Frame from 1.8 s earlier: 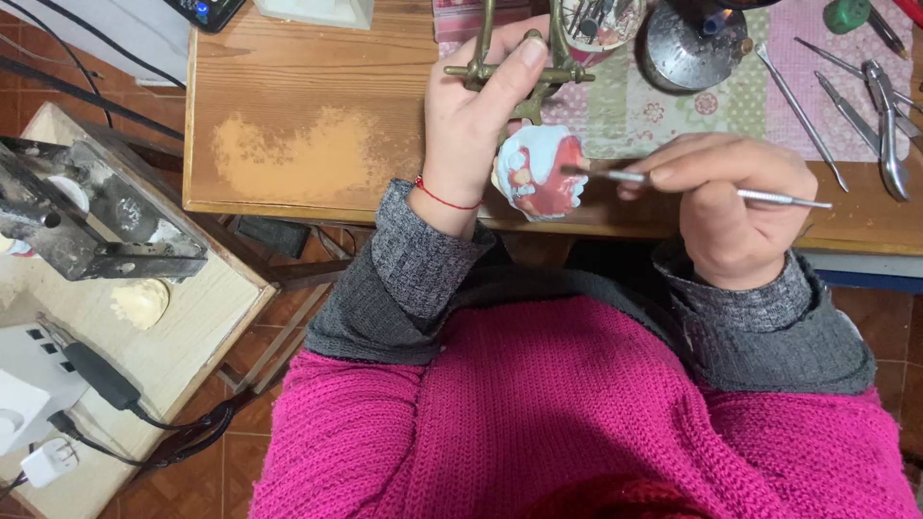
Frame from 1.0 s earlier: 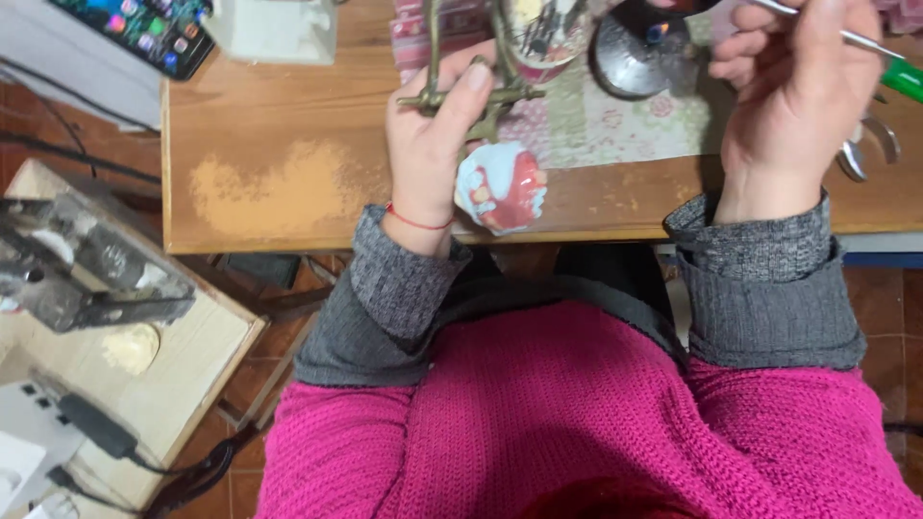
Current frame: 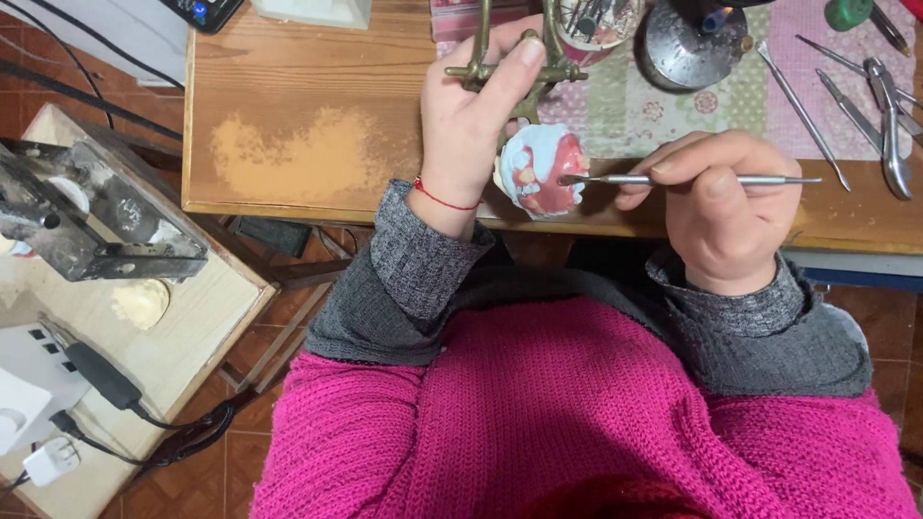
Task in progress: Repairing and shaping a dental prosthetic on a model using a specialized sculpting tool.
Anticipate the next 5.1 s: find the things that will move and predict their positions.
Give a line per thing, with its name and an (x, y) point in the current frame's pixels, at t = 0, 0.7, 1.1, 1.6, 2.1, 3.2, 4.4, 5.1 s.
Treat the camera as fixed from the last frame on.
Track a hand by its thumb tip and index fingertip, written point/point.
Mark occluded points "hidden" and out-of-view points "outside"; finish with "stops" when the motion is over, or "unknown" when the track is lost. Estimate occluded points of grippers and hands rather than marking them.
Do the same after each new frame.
brass articulator with dental model: (538, 150) (543, 150) (541, 151) (532, 150) (524, 154) (506, 159) (527, 148) (529, 144)
metal wax sculpting tool: (692, 179) (687, 173) (685, 185) (689, 159) (687, 154) (846, 79) (696, 196) (701, 207)
left hand: (531, 50)/(546, 26) (536, 51)/(555, 28) (534, 51)/(554, 28) (522, 48)/(543, 25) (515, 48)/(545, 28) (485, 59)/(513, 32) (506, 47)/(521, 22) (505, 45)/(527, 22)
right hand: (718, 180)/(669, 184) (695, 185)/(657, 163) (703, 198)/(660, 176) (726, 167)/(677, 161) (729, 150)/(676, 161) (891, 89)/(824, 93) (720, 205)/(674, 186) (712, 214)/(679, 198)

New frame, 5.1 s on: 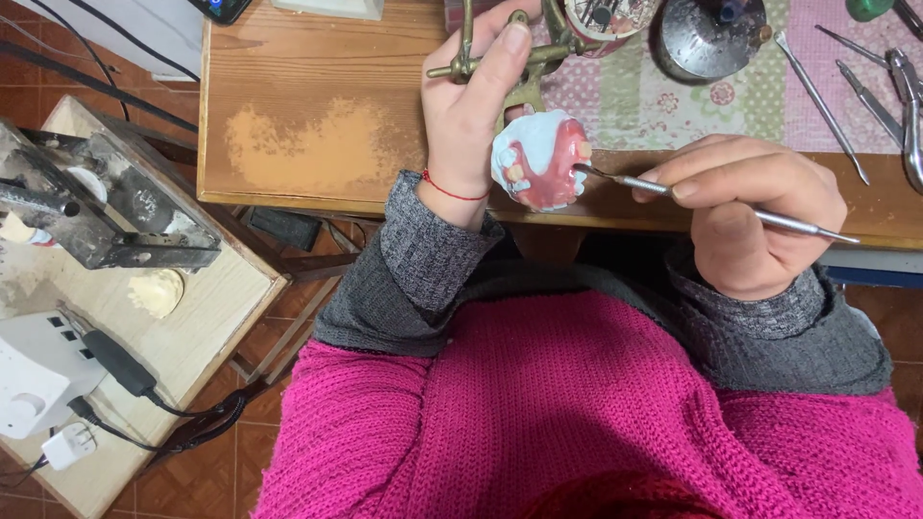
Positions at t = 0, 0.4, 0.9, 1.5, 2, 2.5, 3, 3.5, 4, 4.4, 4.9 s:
brass articulator with dental model: (538, 138) (539, 139) (540, 138) (532, 143) (523, 142) (530, 145) (546, 141) (543, 144) (533, 170) (528, 155) (496, 158)
metal wax sculpting tool: (714, 203) (732, 215) (699, 225) (801, 151) outside (907, 37) (718, 186) (842, 84) (789, 111) (751, 131) (707, 154)
left hand: (513, 38)/(536, 14) (515, 38)/(538, 14) (516, 38)/(537, 16) (506, 40)/(529, 17) (502, 43)/(515, 11) (510, 50)/(518, 8) (535, 43)/(539, 13) (529, 43)/(539, 12) (523, 79)/(544, 23) (517, 52)/(540, 12) (476, 34)/(530, 13)
right hand: (726, 211)/(691, 194) (746, 240)/(702, 199) (700, 254)/(669, 218) (860, 172)/(796, 144) outside/(902, 32) (901, 29)/(842, 51) (731, 200)/(683, 181) (907, 85)/(814, 87) (920, 46)/(844, 59) (895, 20)/(836, 39) (752, 139)/(701, 166)

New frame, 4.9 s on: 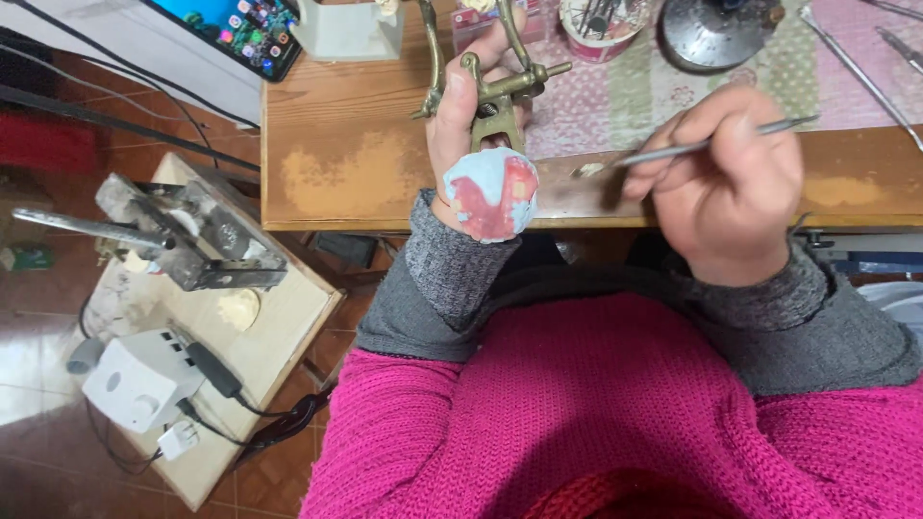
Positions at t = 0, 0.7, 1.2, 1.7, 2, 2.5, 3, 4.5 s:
metal wax sculpting tool: (699, 144) (651, 189) (655, 219) (661, 200) (647, 194) (650, 198) (653, 211) outside
left hand: (450, 65)/(509, 32) (446, 81)/(509, 30) (439, 73)/(501, 22) (430, 73)/(498, 18) (431, 73)/(496, 18) (436, 76)/(500, 22) (433, 73)/(499, 22) (441, 67)/(499, 28)
right hand: (742, 125)/(697, 156) (681, 182)/(647, 193) (663, 218)/(641, 216) (689, 201)/(654, 193) (674, 195)/(641, 195) (675, 198)/(643, 197) (679, 212)/(645, 206) outside/(904, 5)

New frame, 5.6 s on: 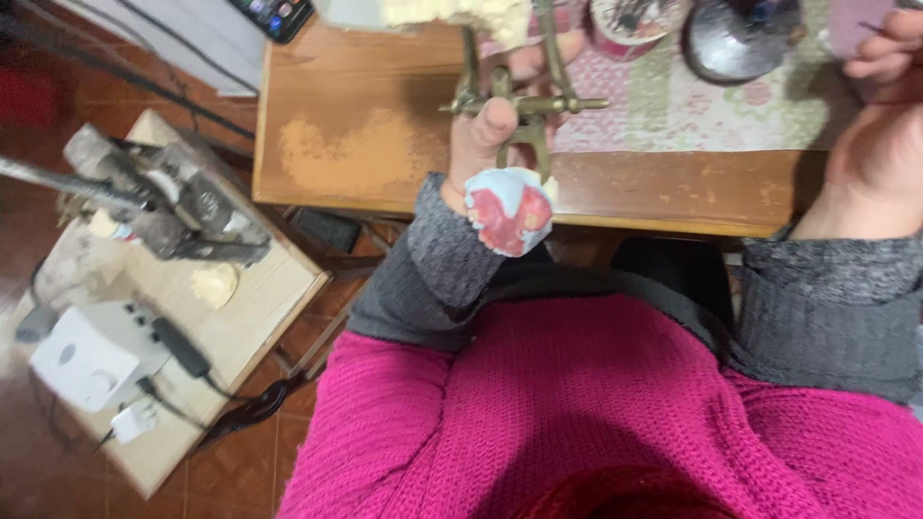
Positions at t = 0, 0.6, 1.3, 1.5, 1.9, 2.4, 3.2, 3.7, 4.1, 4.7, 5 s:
brass articulator with dental model: (509, 187) (536, 171) (534, 176) (534, 176) (535, 174) (529, 170) (518, 167) (528, 166) stops
metal wax sculpting tool: hidden hidden (694, 176) (711, 179) (693, 185) (678, 204) (833, 116) outside (754, 152) (689, 189) (695, 196)
left hand: (499, 119)/(549, 67) (536, 100)/(555, 74) (536, 108)/(565, 71) (535, 107)/(567, 75) (533, 104)/(565, 74) (527, 95)/(565, 67) (504, 86)/(534, 73) (514, 84)/(546, 63) (509, 84)/(547, 65) (518, 83)/(551, 59) (515, 82)/(553, 68)
right hand: outside/(886, 62) outside/(860, 48) (739, 175)/(692, 183) (756, 171)/(703, 185) (735, 186)/(686, 187) (710, 240)/(673, 196) (857, 118)/(832, 101) outside/(913, 11) (817, 149)/(758, 131) (722, 210)/(683, 177) (735, 222)/(688, 186)

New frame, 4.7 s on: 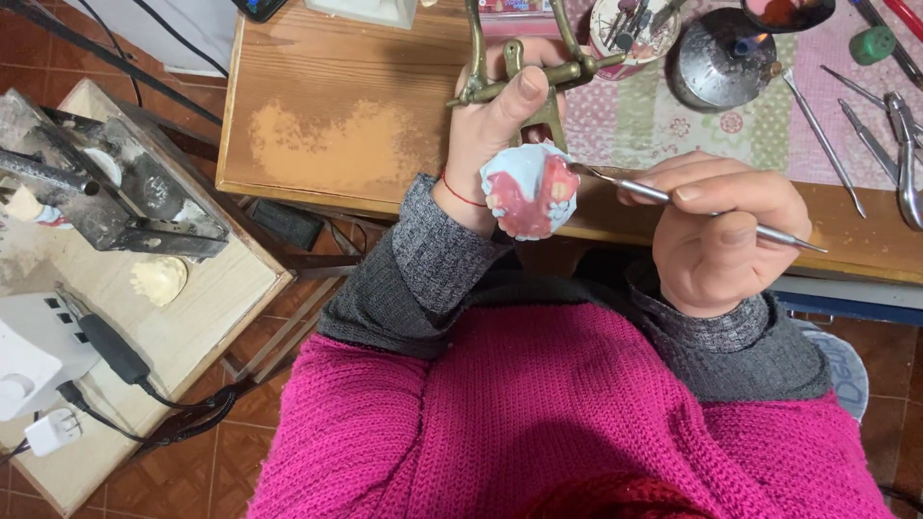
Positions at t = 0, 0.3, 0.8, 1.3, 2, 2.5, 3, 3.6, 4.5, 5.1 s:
brass articulator with dental model: (528, 167) (529, 165) (527, 163) (523, 161) (519, 160) (533, 163) (543, 162) (547, 159) (564, 162) (565, 171)
metal wax sculpting tool: (698, 209) (701, 216) (696, 221) (683, 216) (677, 198) (684, 178) (719, 161) (728, 159) (903, 49) (735, 166)
left hand: (533, 83)/(557, 65) (534, 81)/(561, 74) (527, 76)/(556, 60) (522, 78)/(549, 58) (511, 71)/(547, 59) (539, 74)/(563, 56) (553, 72)/(577, 56) (560, 70)/(579, 67) (570, 65)/(589, 59) (573, 79)/(587, 55)
right hand: (733, 232)/(689, 197) (742, 245)/(691, 206) (739, 254)/(685, 209) (738, 250)/(677, 204) (733, 223)/(676, 194) (722, 201)/(671, 171) (757, 164)/(704, 154) (762, 163)/(714, 154) outside/(880, 61) (797, 158)/(735, 175)

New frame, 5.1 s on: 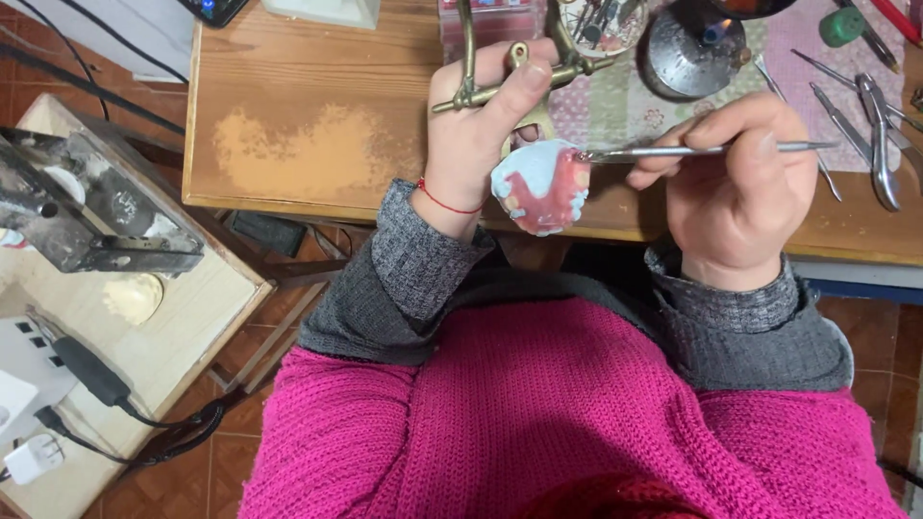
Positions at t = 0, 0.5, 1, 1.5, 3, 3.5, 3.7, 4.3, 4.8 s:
metal wax sculpting tool: (707, 150) (702, 152) (691, 173) (693, 160) (846, 49) (704, 179) (701, 172) (692, 177) (693, 177)
left hand: (538, 70)/(553, 45) (540, 70)/(556, 55) (540, 68)/(556, 53) (539, 64)/(556, 54) (522, 66)/(537, 33) (534, 68)/(543, 37) (532, 65)/(543, 35) (529, 62)/(544, 38) (534, 65)/(549, 40)
right hand: (765, 140)/(707, 159) (755, 145)/(701, 161) (728, 184)/(685, 166) (737, 160)/(691, 163) (889, 69)/(825, 74) (741, 175)/(699, 178) (735, 169)/(696, 173) (733, 179)/(688, 176) (729, 180)/(682, 171)

